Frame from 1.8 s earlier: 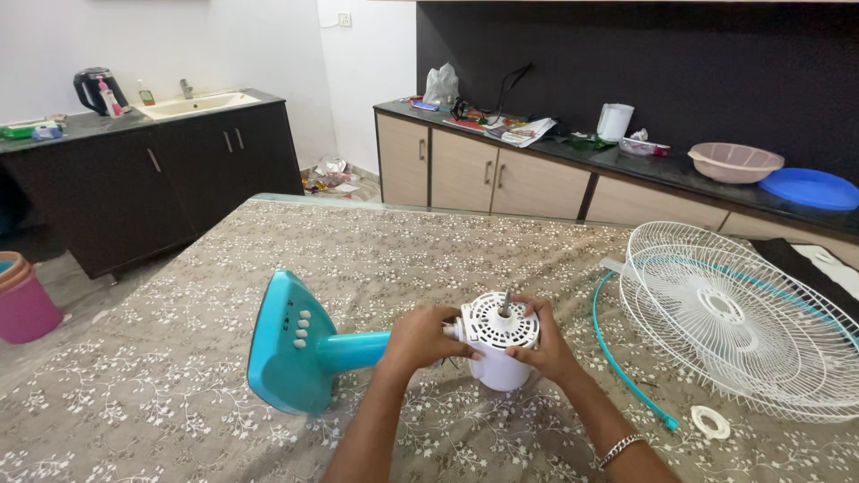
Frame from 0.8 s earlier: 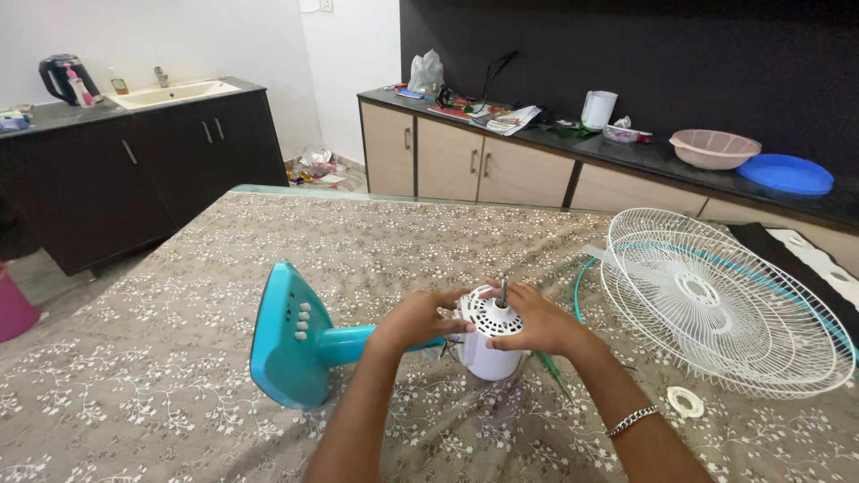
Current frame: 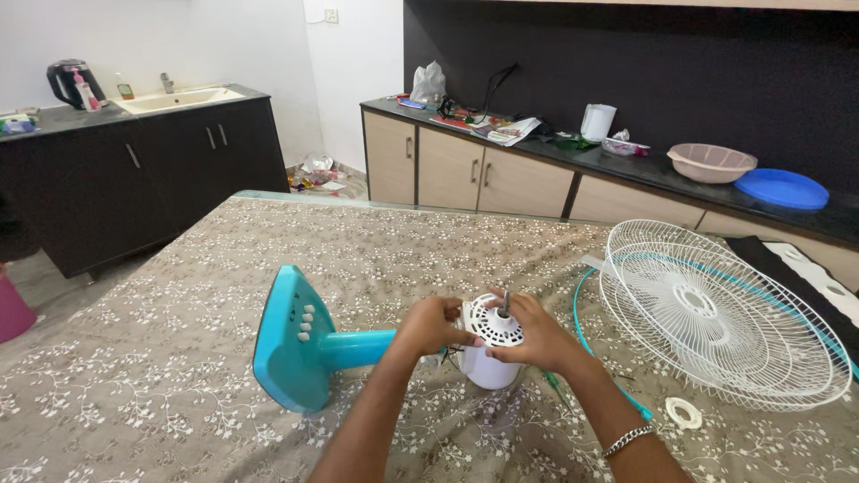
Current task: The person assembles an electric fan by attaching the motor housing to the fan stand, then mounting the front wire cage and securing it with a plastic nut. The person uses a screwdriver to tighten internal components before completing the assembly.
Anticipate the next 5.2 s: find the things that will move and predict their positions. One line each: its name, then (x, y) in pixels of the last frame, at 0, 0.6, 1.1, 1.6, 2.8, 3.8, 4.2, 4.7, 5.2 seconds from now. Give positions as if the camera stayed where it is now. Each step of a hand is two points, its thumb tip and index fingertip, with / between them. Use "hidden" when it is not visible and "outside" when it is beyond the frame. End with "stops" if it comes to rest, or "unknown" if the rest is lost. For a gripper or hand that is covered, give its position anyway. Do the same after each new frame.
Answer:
teal fan stand with white motor housing: (372, 347) (370, 348) (367, 341) (364, 331) (384, 338) (384, 330) (378, 340) (379, 329) (380, 326)
left hand: (476, 345)/(462, 313) (484, 349)/(470, 303) (475, 344)/(460, 291) (467, 341)/(456, 299) (511, 352)/(491, 285) (502, 363)/(492, 309) (466, 370)/(471, 298) (454, 365)/(476, 318) (455, 362)/(473, 317)
right hand: (494, 358)/(491, 300) (495, 354)/(507, 291) (490, 348)/(512, 308) (482, 366)/(522, 292) (486, 380)/(513, 329) (482, 357)/(514, 303) (479, 367)/(517, 308) (489, 378)/(504, 318) (494, 371)/(496, 323)

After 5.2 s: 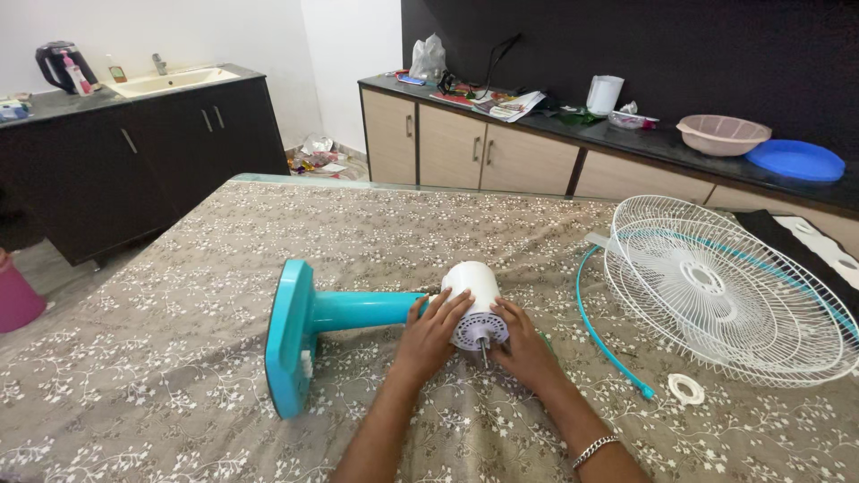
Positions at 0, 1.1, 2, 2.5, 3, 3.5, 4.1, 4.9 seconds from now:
white wire fan cage with perforated hub: (701, 276) (701, 276) (701, 276) (700, 281) (645, 262) (498, 264) (494, 292) (489, 298)
left hand: (452, 343)/(469, 298) (443, 329)/(465, 300) (476, 352)/(474, 297) (464, 341)/(460, 288) (469, 341)/(472, 276) (475, 314)/(467, 269) (468, 312)/(464, 272) (382, 250)/(381, 233)
right hand: (490, 351)/(492, 304) (558, 345)/(571, 326) (614, 361)/(630, 350) (678, 334)/(688, 327) (681, 327)/(693, 312) (609, 440)/(606, 423) (539, 333)/(537, 281) (492, 289)/(484, 277)

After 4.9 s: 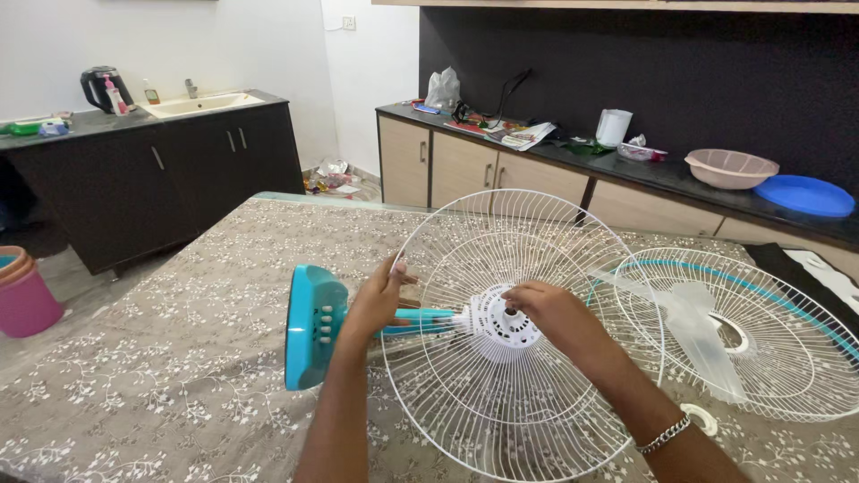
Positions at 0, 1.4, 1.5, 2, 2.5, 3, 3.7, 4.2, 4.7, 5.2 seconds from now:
white plastic ring nut: (699, 420) (699, 420) (699, 420) (699, 420) (699, 420) (699, 420) (699, 420) (709, 405) (671, 381) (674, 352)
left hand: (404, 267)/(403, 251) (387, 302)/(377, 286) (388, 305)/(378, 289) (388, 308)/(380, 297) (393, 299)/(384, 272) (508, 349)/(507, 313) (519, 341)/(518, 320) (521, 342)/(521, 320) (522, 342)/(520, 322) (519, 349)/(519, 327)
right hand: (511, 310)/(503, 298) (519, 314)/(504, 308) (520, 316)/(505, 310) (513, 312)/(513, 305) (519, 316)/(516, 304) (515, 320)/(513, 307) (692, 337)/(701, 348) (697, 406)/(704, 402) (652, 358)/(650, 359) (647, 330)/(664, 333)

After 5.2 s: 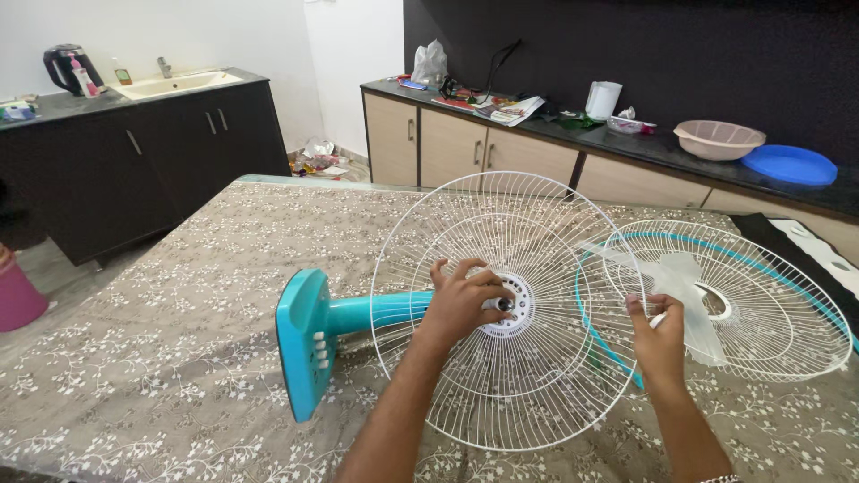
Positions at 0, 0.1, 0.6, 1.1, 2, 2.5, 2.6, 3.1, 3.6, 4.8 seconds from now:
white plastic ring nut: (658, 319) (663, 318) (571, 315) (505, 297) stops
right hand: (632, 299)/(648, 302) (634, 303)/(672, 298) (549, 310)/(549, 295) (508, 309)/(504, 288) (515, 313)/(509, 300) (513, 312)/(509, 299) (513, 312)/(508, 299) (515, 307)/(507, 298) (513, 307)/(506, 297) (616, 267)/(622, 255)

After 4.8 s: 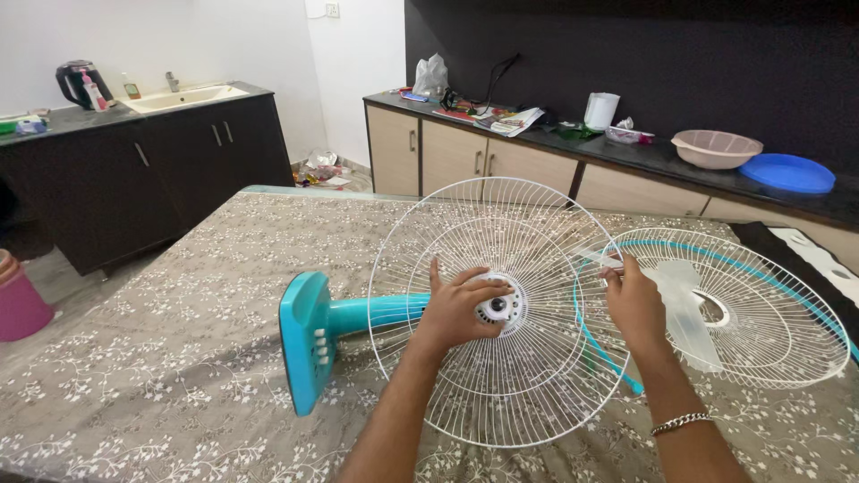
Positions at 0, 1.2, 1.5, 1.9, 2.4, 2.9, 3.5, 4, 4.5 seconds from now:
left hand: (504, 331)/(509, 296) (498, 331)/(503, 296) (515, 320)/(505, 283) (495, 321)/(498, 283) (509, 332)/(491, 268) stops
right hand: (608, 272)/(615, 260) (506, 313)/(498, 302) (507, 308)/(500, 296) (505, 307)/(498, 297) (501, 305)/(497, 293) (497, 302)/(512, 284) (482, 321)/(512, 279) (498, 308)/(519, 293) (493, 317)/(506, 288)

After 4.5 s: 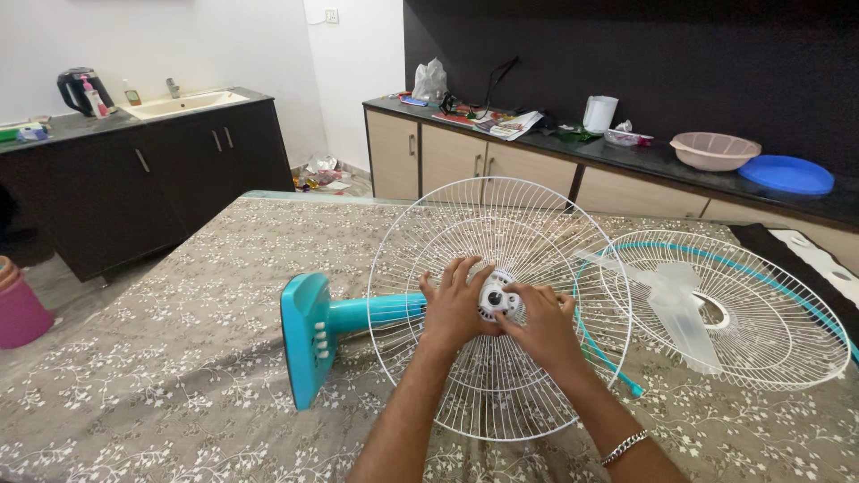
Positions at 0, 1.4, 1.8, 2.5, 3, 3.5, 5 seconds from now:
right hand: (495, 319)/(507, 291) (496, 313)/(499, 291) (498, 317)/(493, 285) (500, 323)/(491, 292) (485, 309)/(503, 283) (476, 306)/(503, 289) (503, 321)/(488, 283)

